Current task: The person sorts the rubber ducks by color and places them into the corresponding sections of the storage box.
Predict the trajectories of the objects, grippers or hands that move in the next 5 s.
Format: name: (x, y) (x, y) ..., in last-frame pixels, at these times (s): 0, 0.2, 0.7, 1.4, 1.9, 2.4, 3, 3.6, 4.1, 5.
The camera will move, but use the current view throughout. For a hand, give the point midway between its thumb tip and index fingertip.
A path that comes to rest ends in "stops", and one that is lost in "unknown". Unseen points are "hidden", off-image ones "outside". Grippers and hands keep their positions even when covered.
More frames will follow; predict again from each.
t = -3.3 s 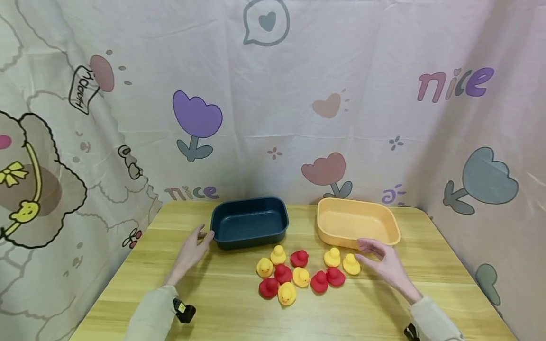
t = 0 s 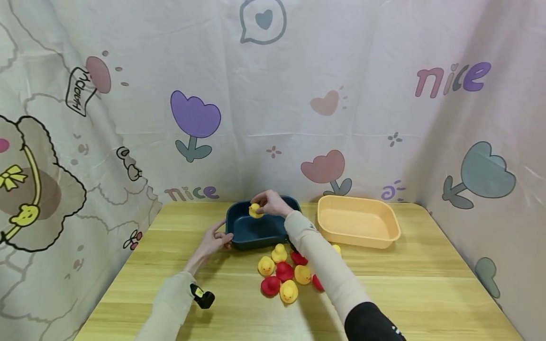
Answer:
yellow rubber duck: (256, 211) (251, 215) (248, 221) stops
yellow rubber duck: (337, 250) (337, 250) (337, 250) (337, 250) (337, 250) (337, 250) (331, 255) (331, 255) (330, 254) (324, 246)
right hand: (247, 209) (243, 213) (239, 220) (239, 216) (305, 238) (329, 249) (328, 254) (329, 256) (327, 255) (320, 246)

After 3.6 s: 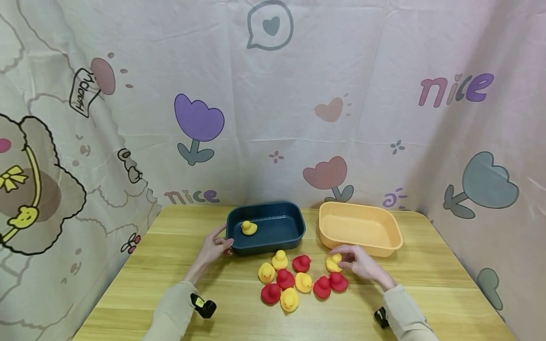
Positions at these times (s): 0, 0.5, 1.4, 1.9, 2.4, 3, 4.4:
yellow rubber duck: (334, 262) (333, 261) (327, 253) (313, 248) (297, 241) (277, 233) (251, 239)
right hand: (331, 263) (329, 263) (322, 253) (308, 248) (290, 241) (269, 232) (244, 238)

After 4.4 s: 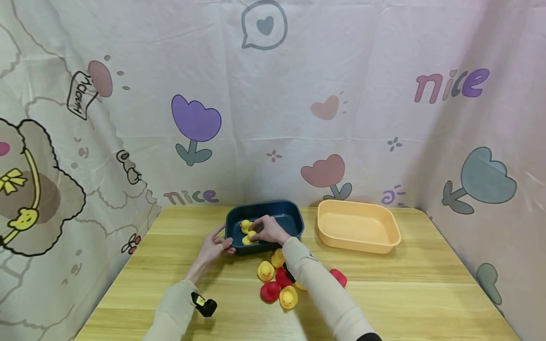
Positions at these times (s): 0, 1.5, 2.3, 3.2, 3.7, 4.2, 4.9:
right hand: (242, 237) (270, 244) (306, 269) (301, 284) stops

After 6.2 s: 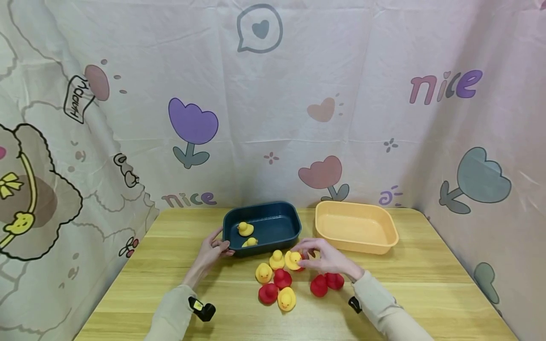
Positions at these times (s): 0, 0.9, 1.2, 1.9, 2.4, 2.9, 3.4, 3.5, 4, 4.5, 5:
yellow rubber duck: (293, 260) (280, 234) (272, 229) (264, 222) (263, 225) stops
right hand: (288, 262) (273, 236) (266, 229) (258, 221) (256, 224) (255, 225) (257, 223) (256, 223) (271, 235) (282, 253) (279, 261)

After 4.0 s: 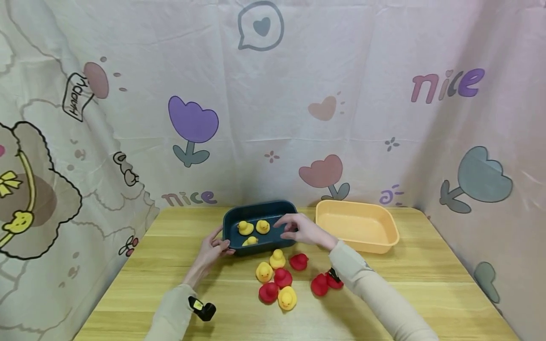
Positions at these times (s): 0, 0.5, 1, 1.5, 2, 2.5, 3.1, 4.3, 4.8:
right hand: (272, 234) (283, 252) (279, 260) (276, 262) (275, 263) (275, 264) (275, 265) (274, 261) (273, 252)

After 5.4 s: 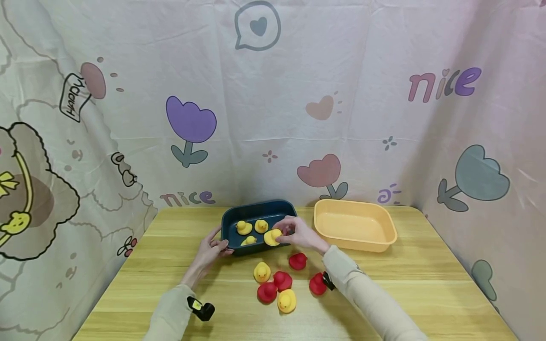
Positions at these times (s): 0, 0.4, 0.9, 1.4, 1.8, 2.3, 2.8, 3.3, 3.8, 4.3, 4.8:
right hand: (268, 238) (266, 232) (264, 230) (262, 233) (261, 235) (268, 232) (285, 266) (283, 292) (280, 302) stops

